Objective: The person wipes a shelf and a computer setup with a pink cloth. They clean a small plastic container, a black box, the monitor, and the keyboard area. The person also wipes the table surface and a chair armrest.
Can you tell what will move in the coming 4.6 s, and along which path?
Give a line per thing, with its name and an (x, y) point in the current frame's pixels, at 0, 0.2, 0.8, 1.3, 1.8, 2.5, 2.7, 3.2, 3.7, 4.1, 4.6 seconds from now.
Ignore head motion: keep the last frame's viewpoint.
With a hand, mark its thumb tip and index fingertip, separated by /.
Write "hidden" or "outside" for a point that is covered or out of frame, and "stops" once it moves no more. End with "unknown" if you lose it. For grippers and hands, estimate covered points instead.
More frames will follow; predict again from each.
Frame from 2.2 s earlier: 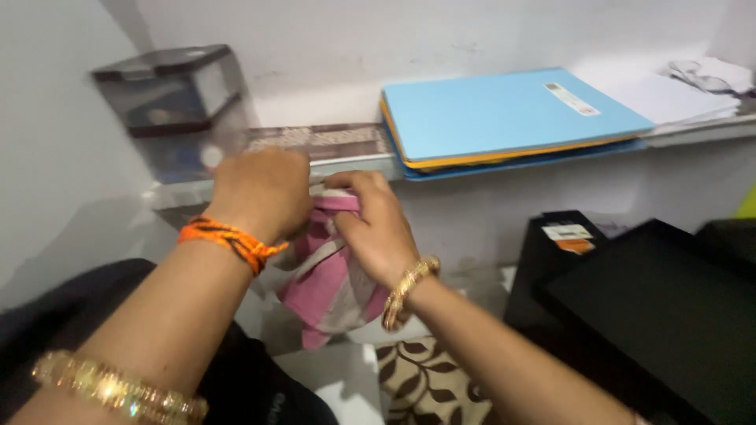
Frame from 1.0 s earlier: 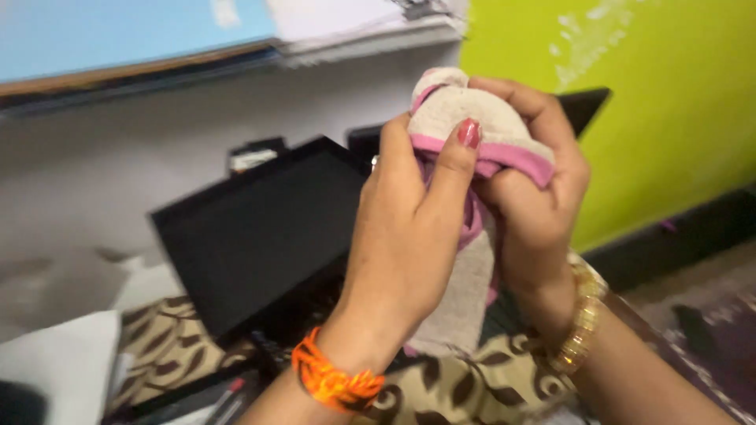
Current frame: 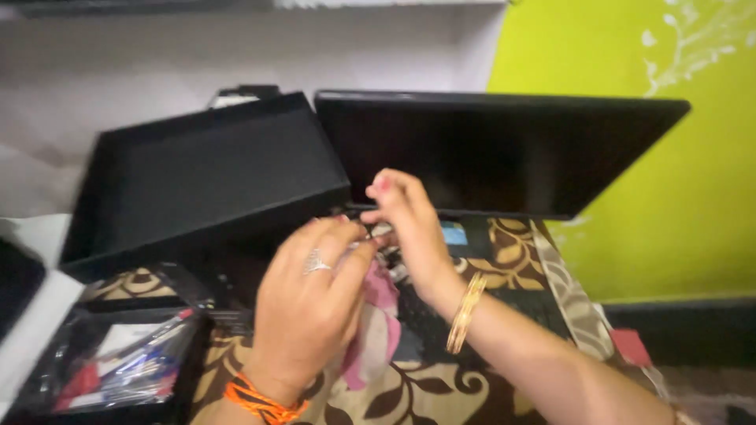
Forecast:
black box lid: (207, 183) (207, 183) (114, 80) outside (89, 288) (100, 295) (98, 301) (100, 305) (120, 309) (131, 311) (119, 310)
black box base with pens: (118, 360) (118, 360) (118, 360) (118, 360) (118, 360) (34, 347) (37, 351) (41, 358) hidden hidden hidden
left hand: (360, 271)/(363, 240) (326, 240)/(300, 166) (105, 162)/(64, 122) outside outside outside outside outside (17, 325)/(9, 357) (45, 317)/(43, 359) (24, 299)/(32, 343)
right hand: (385, 188)/(383, 179) (344, 162)/(355, 162) (224, 107)/(210, 107) outside (42, 254)/(99, 223) (63, 282)/(105, 236) (62, 290)/(100, 242) (68, 293)/(105, 238) (110, 276)/(144, 243) (110, 282)/(140, 245) (86, 287)/(122, 236)

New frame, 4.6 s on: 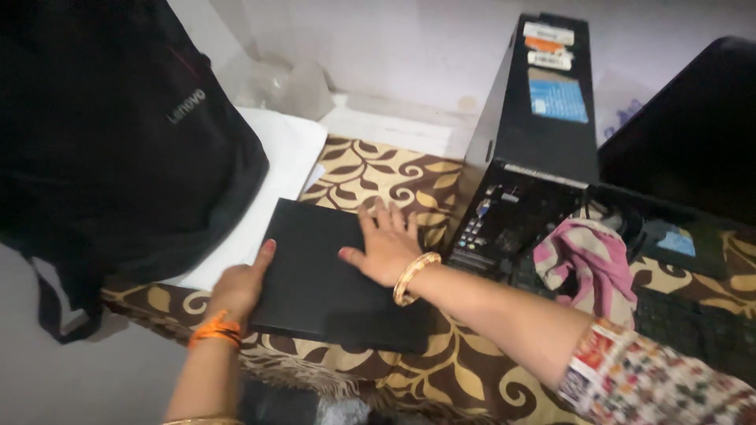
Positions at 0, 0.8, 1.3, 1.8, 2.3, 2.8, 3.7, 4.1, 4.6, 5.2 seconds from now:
pink and cream cloth: (587, 267) (587, 267) (587, 267) (587, 267) (587, 267) (587, 267) (587, 267) (587, 267) (587, 267) (608, 268)
black box lid: (339, 274) outside outside outside outside outside outside stops
left hand: (271, 244)/(256, 282) outside outside outside outside outside outside outside outside (675, 305)/(704, 260)
right hand: (339, 251)/(364, 204) outside outside outside outside outside outside outside outside (679, 262)/(699, 212)

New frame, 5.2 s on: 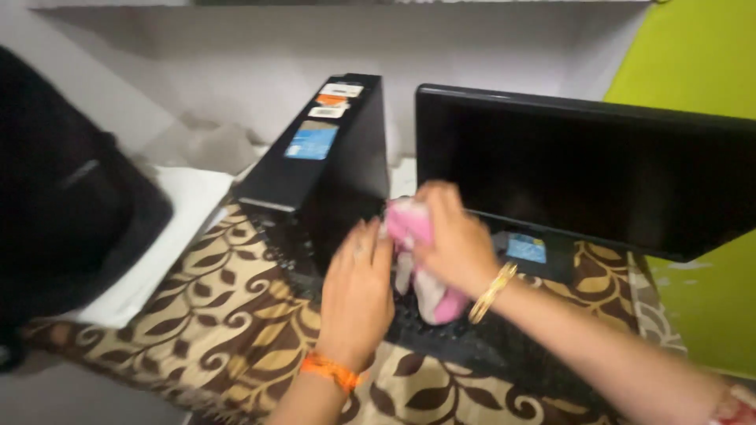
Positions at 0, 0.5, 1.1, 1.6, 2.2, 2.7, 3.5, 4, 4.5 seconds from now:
pink and cream cloth: (419, 260) (300, 184) (307, 167) (303, 135) (313, 125) (346, 118) (370, 137) (368, 225) (268, 173)
left hand: (383, 270)/(383, 232) (321, 207)/(230, 148) (242, 113)/(246, 144) (313, 123)/(270, 136) (288, 111)/(265, 126) (352, 129)/(309, 130) (387, 174)/(336, 164) (390, 168)/(339, 131) (210, 108)/(229, 131)
right hand: (418, 242)/(424, 202) (288, 191)/(272, 166) (290, 212)/(279, 201) (304, 176)/(293, 144) (307, 162)/(296, 132) (355, 134)/(350, 106) (343, 159)/(360, 141) (364, 218)/(369, 209) (258, 200)/(263, 195)

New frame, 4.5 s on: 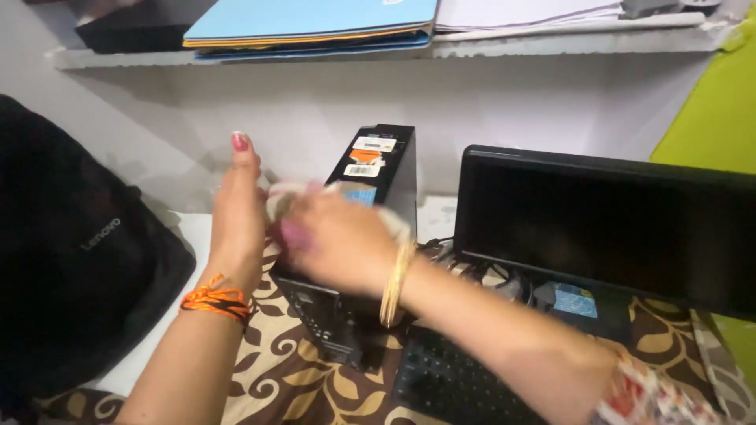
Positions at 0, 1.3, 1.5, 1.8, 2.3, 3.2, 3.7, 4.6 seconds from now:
pink and cream cloth: (307, 218) (336, 213) (330, 190) (380, 117) (386, 125) (571, 156) (619, 181) (687, 231)
left hand: (235, 148)/(255, 166) (260, 154)/(317, 174) (292, 122)/(322, 157) (354, 112)/(323, 138) (388, 155)/(339, 155) (509, 183)/(481, 113) (590, 142)/(561, 115) (727, 184)/(663, 113)
right hand: (298, 251)/(301, 243) (354, 205)/(338, 185) (324, 231)/(320, 204) (363, 166)/(363, 160) (378, 123)/(376, 124) (595, 168)/(571, 116) (565, 238)/(545, 220) (656, 281)/(627, 264)

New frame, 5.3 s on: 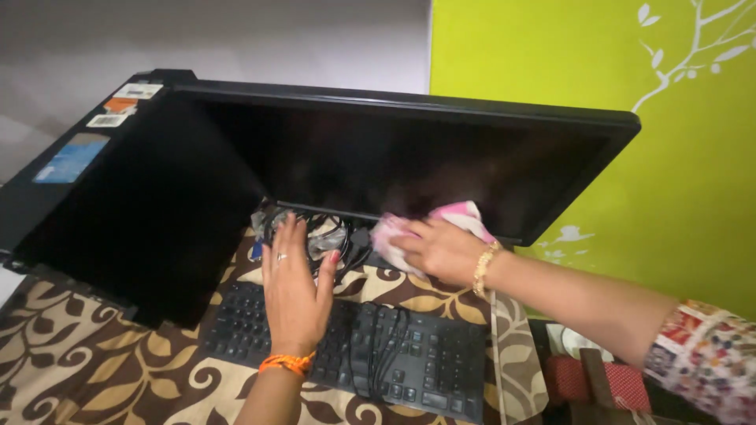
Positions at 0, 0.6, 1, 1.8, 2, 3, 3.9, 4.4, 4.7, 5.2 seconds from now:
pink and cream cloth: (425, 231) (424, 266) (391, 290) (372, 290) (447, 290) (244, 316) (84, 355) (132, 394) (165, 406) outside
left hand: (333, 253)/(298, 221) (360, 296)/(359, 266) (358, 291)/(342, 280) (332, 300)/(343, 274) (306, 282)/(315, 271) (153, 386)/(153, 369) outside/(6, 383) (105, 398)/(98, 371) (103, 392)/(103, 389) (222, 363)/(224, 350)
right hand: (415, 262)/(400, 251) (424, 261)/(419, 232) (423, 290)/(388, 285) (386, 306)/(378, 299) (390, 299)/(391, 291) (249, 320)/(218, 301) (95, 354)/(53, 352) (183, 407)/(133, 403) (202, 392)/(157, 374) outside

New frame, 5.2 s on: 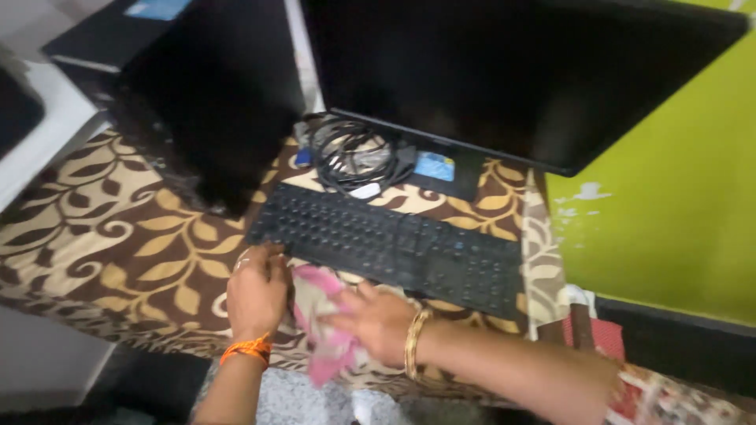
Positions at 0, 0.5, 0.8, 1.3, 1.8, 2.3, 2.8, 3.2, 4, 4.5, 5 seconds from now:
pink and cream cloth: (325, 321) (477, 316) (493, 215) (506, 291) (488, 349) (488, 366) (359, 348) (252, 330) (146, 261) (79, 230) (97, 163)
left hand: (277, 255)/(277, 246) (413, 282)/(396, 248) (467, 261)/(444, 230) (477, 275)/(456, 241) (423, 275)/(416, 263) (447, 393)/(447, 368) (312, 374)/(304, 336) (190, 322)/(182, 302) (99, 256)/(92, 226) (35, 229)/(46, 211) outside
right hand: (360, 341)/(320, 320) (513, 304)/(473, 307) (523, 238)/(494, 216) (503, 277)/(511, 238) (486, 332)/(449, 308) (483, 342)/(455, 309) (368, 311)/(342, 275) (258, 299)/(238, 273) (157, 270)/(141, 242) (97, 252)/(87, 223) (77, 152)/(100, 137)

